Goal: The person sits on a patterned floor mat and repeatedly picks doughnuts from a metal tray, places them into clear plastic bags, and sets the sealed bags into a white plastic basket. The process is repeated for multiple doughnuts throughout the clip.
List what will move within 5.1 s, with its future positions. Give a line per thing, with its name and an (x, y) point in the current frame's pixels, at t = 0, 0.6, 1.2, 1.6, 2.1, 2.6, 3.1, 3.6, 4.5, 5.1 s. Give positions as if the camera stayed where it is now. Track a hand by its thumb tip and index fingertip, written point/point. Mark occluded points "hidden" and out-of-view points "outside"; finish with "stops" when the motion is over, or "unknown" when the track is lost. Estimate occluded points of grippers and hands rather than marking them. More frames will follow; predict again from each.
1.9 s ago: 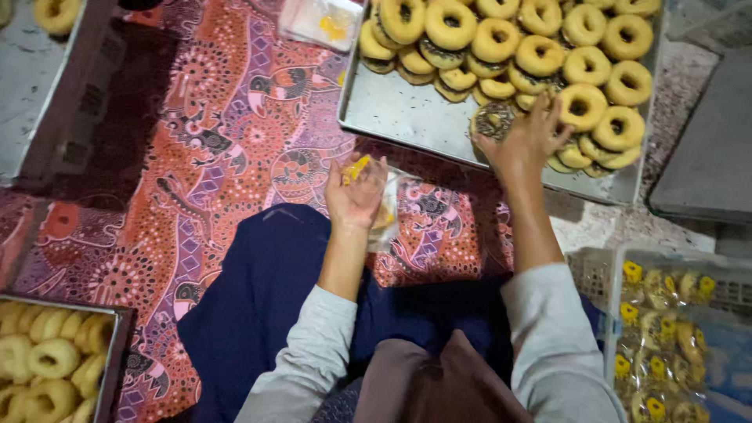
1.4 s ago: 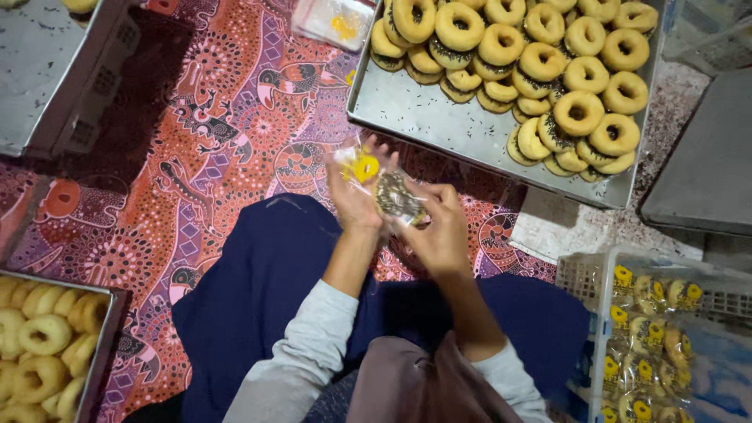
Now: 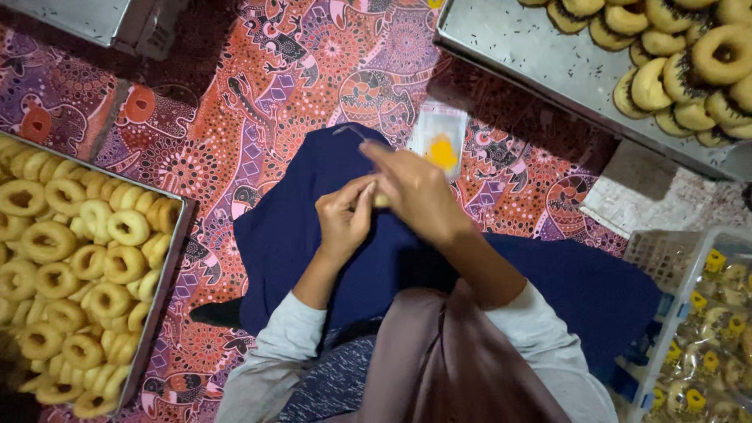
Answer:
sprinkled doughnut: (381, 200) (364, 209) (429, 169) (479, 175) (492, 174) (509, 172) stops
clear plastic bag with yellow logo: (380, 195) (365, 198) (431, 167) (479, 175) (491, 174) (508, 172) stops
sprinkled doughnut: hidden hidden hidden hidden hidden hidden (689, 72) (554, 145) (468, 133) (379, 205)
clear plastic bag with yellow logo: (439, 141) (439, 141) (439, 141) (439, 129) (473, 126) (550, 101) (513, 83) (523, 77) (476, 136) (387, 187)
left hand: (367, 184)/(373, 177) (338, 172)/(349, 171) (415, 174)/(412, 172) (433, 126)/(438, 116) (464, 100)/(465, 82) (529, 88)/(522, 69) (455, 54)/(494, 57) (467, 50)/(492, 48) (476, 210)/(474, 183) (362, 174)/(367, 166)
right hand: (391, 167)/(390, 146) (384, 175)/(375, 172) (448, 150)/(460, 136) (489, 143)/(498, 135) (500, 126)/(509, 108) (552, 125)/(547, 108) (687, 96)/(732, 59) (546, 160)/(571, 128) (476, 173)/(499, 126) (385, 192)/(385, 181)

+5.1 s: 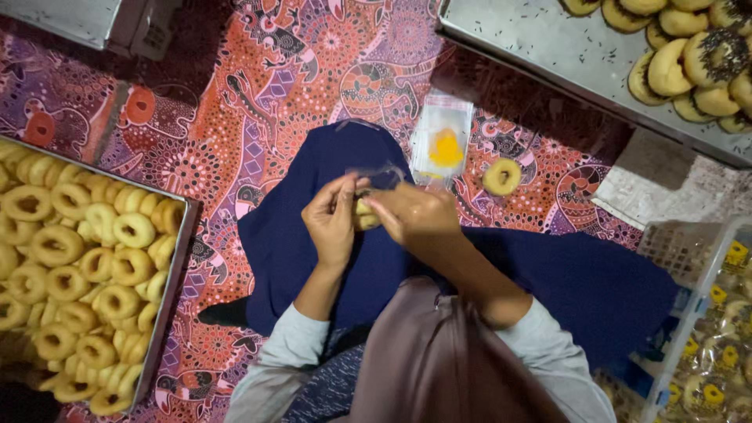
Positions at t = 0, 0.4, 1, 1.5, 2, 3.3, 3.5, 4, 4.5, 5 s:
sprinkled doughnut: (368, 213) (361, 196) (351, 206) (356, 150) (416, 167) (544, 193) (561, 196) outside outside outside
clear plastic bag with yellow logo: (374, 195) (371, 182) (344, 191) (354, 151) (409, 168) (540, 191) (556, 196) (750, 393) outside outside
left hand: (350, 181)/(355, 173) (338, 182)/(345, 175) (300, 184)/(314, 178) (314, 178)/(319, 185) (389, 188)/(387, 190) (501, 156)/(524, 168) (534, 186)/(531, 165) (607, 257)/(613, 245) (557, 235)/(554, 233) (549, 234)/(546, 230)
right hand: (373, 200)/(373, 188) (397, 144)/(394, 124) (371, 179)/(361, 177) (393, 168)/(391, 170) (421, 175)/(420, 167) (552, 216)/(545, 192) (599, 209)/(614, 182) outside outside outside

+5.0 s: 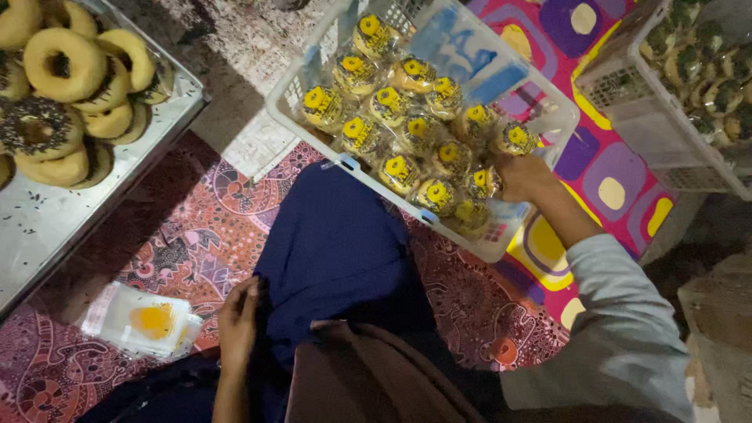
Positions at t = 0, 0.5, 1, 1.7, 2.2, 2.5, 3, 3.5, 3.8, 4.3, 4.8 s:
sprinkled doughnut: (515, 141) (515, 141) (515, 141) (510, 148) (498, 155) (469, 129) hidden hidden hidden hidden hidden
clear plastic bag with yellow logo: (515, 141) (515, 141) (515, 141) (510, 148) (498, 155) (469, 129) hidden hidden hidden hidden hidden
white plastic basket with blue markings: (423, 123) (423, 123) (423, 123) (423, 123) (423, 123) (423, 123) (423, 123) (423, 123) (423, 123) (429, 128) (469, 138)
left hand: (252, 289)/(256, 281) (235, 292)/(241, 285) (235, 292)/(242, 284) (237, 293)/(244, 286) (240, 290)/(248, 283) (238, 293)/(246, 286) (234, 297)/(242, 288) (234, 300)/(243, 293) (231, 305)/(239, 297) (230, 267)/(233, 260) (337, 129)/(324, 114)
right hand: (491, 196)/(481, 157) (484, 185)/(498, 168) (477, 172)/(500, 159) (515, 137)/(525, 116) (503, 158)/(503, 139) (462, 142)/(477, 118) (421, 118)/(440, 68) (399, 107)/(404, 54) (391, 105)/(403, 56) (492, 124)/(528, 94) (570, 184)/(595, 175)

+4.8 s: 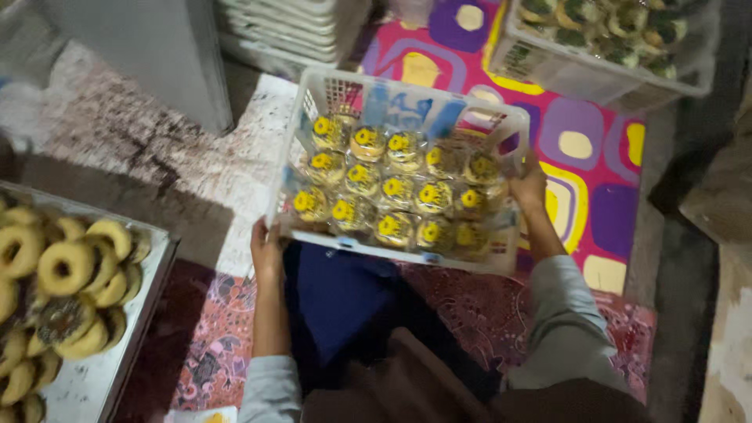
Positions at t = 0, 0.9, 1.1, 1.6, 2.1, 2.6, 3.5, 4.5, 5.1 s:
white plastic basket with blue markings: (399, 170) (528, 220) (590, 243) (590, 243) (590, 243) (590, 243) (590, 243) hidden hidden
empty white plastic basket: hidden outside outside (204, 139) (191, 198) (345, 183) (353, 175) (328, 196) (328, 196)
left hand: (280, 223)/(267, 215) (431, 258)/(434, 229) (423, 264)/(421, 236) (402, 299)/(389, 268) (215, 342)/(230, 337) (270, 332)/(284, 310) (264, 316)/(259, 308) outside outside

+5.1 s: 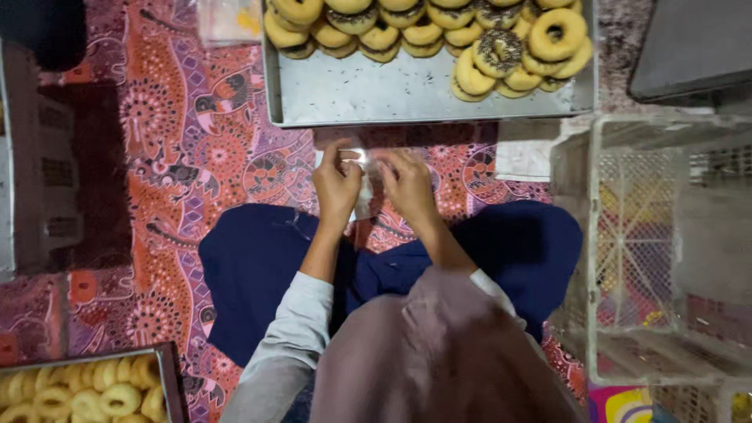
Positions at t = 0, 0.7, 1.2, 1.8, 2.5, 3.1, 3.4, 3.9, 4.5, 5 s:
sprinkled doughnut: (497, 52) (489, 72) (463, 143) (369, 163) (263, 288) (253, 267) (270, 280) (288, 239) (397, 213) (393, 216)
clear plastic bag with yellow logo: (362, 174) (401, 123) (375, 112) (348, 159) (250, 276) (243, 258) (260, 268) (287, 240) (396, 213) (393, 216)
clear plastic bag with yellow logo: hidden hidden hidden hidden (327, 183) (327, 183) (327, 183) (327, 183) (344, 186) (369, 193)
left hand: (354, 164)/(346, 140) (379, 105)/(373, 101) (333, 105)/(357, 92) (402, 220)/(352, 169) (239, 257)/(245, 249) (224, 269)/(223, 254) (211, 274)/(231, 262) (268, 251)/(268, 258) (355, 178)/(358, 175) (378, 192)/(379, 181)
right hand: (378, 173)/(377, 157) (463, 112)/(502, 71) (458, 165)/(468, 123) (373, 188)/(378, 141) (248, 273)/(233, 263) (273, 280)/(265, 248) (270, 262)/(259, 255) (313, 228)/(312, 224) (381, 165)/(387, 154) (388, 195)/(383, 173)

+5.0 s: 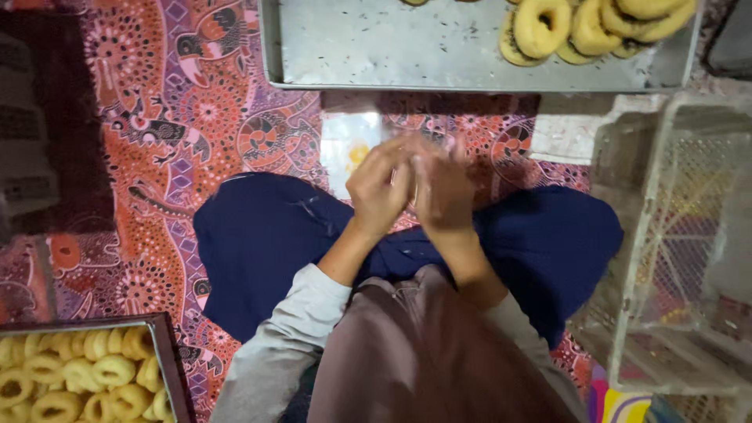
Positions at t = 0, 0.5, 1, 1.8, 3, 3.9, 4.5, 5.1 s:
sprinkled doughnut: (542, 24) (517, 35) (459, 168) (341, 139) (253, 275) (256, 258) (250, 268) (289, 258)
clear plastic bag with yellow logo: (394, 159) (408, 102) (367, 88) (333, 129) (257, 249) (262, 238) (251, 247) (290, 237)
left hand: (403, 157)/(406, 145) (364, 73)/(362, 71) (314, 77)/(351, 62) (353, 176)/(346, 167) (238, 227)/(247, 225) (227, 240)/(233, 227) (222, 243)/(225, 224) (272, 249)/(269, 235)
right hand: (414, 162)/(412, 136) (488, 39)/(538, 20) (433, 181)/(478, 125) (368, 168)/(365, 126) (275, 260)/(286, 253) (291, 255)/(288, 233) (304, 259)/(293, 204) (310, 233)/(300, 221)

